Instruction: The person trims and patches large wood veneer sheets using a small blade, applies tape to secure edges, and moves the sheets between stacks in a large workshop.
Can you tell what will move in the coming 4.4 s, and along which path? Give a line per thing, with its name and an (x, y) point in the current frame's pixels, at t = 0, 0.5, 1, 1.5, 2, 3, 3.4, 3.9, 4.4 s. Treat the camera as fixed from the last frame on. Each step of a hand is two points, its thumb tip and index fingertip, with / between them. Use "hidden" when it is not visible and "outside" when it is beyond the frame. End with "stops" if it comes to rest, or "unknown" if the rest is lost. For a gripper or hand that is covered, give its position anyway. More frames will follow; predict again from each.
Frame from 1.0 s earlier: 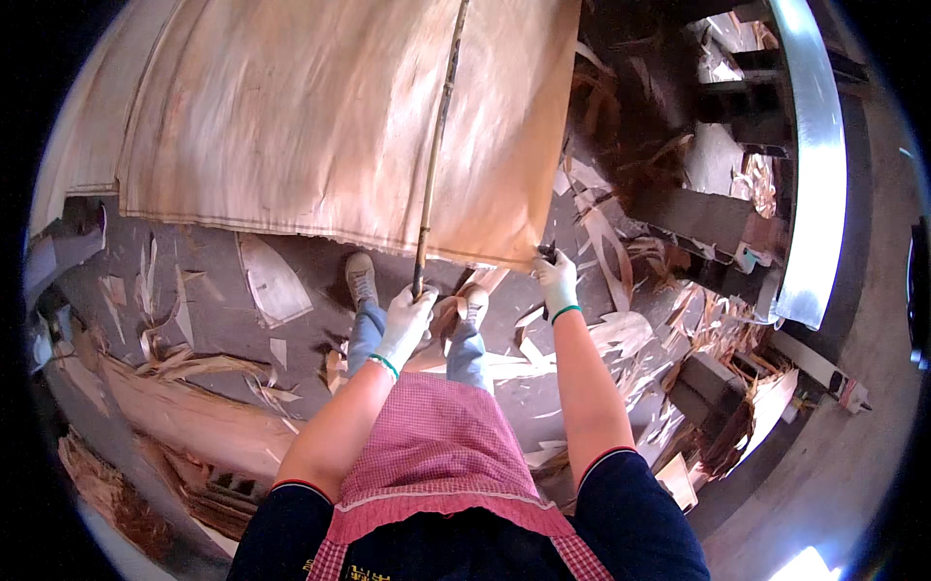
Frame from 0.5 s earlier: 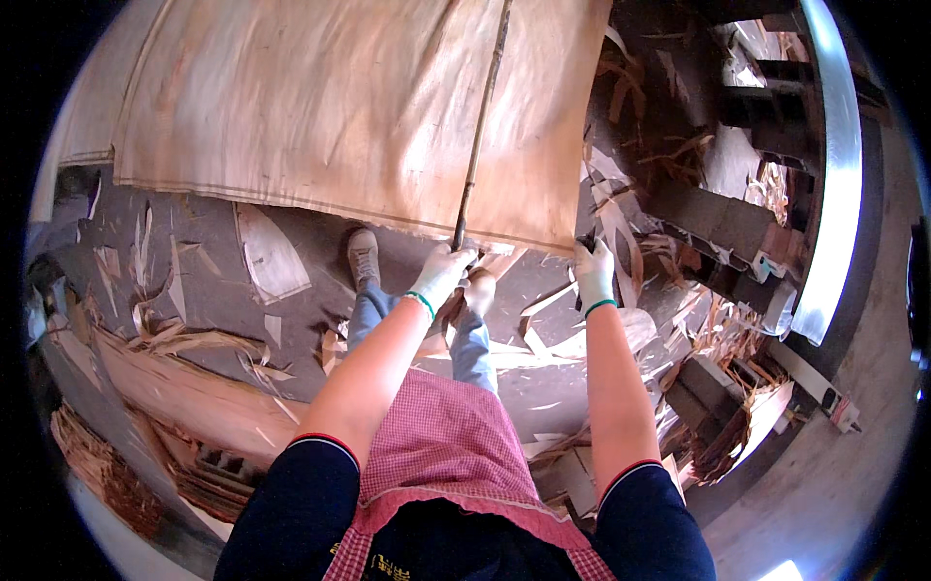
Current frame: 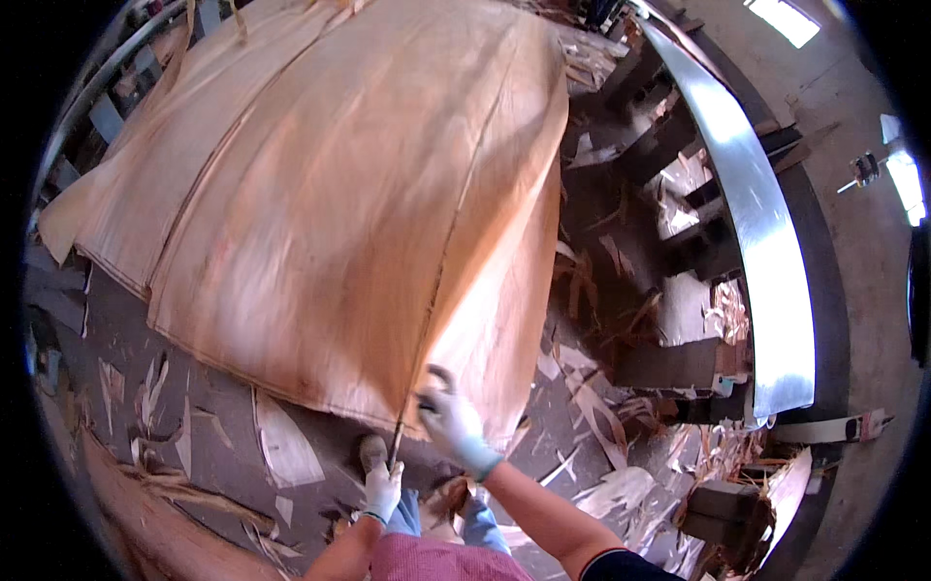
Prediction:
large wood veneer sheet: (390, 225) (363, 198) (359, 190) (363, 167) (703, 354) (823, 307) (822, 320) (805, 294) (802, 290)
long thin wooden stick: (441, 276) (408, 336) (373, 406) hidden hidden hidden hidden hidden hidden
small dark blade: (426, 402) (299, 360) (379, 380) (624, 451) (785, 516) (833, 398) (830, 383) (804, 403) (797, 406)
left hand: (401, 460)/(392, 466) (399, 444)/(399, 442) (380, 447)/(377, 451) (317, 485)/(335, 476) (324, 498)/(334, 473) (793, 387)/(790, 383) (782, 402)/(779, 400) (759, 418)/(757, 417) (756, 394)/(754, 393)
right hand: (428, 407)/(426, 399) (294, 364)/(302, 362) (360, 382)/(385, 380) (590, 452)/(591, 446) (773, 516)/(770, 512) (830, 399)/(830, 403) (827, 384)/(827, 385) (804, 400)/(804, 401) (798, 407)/(800, 406)

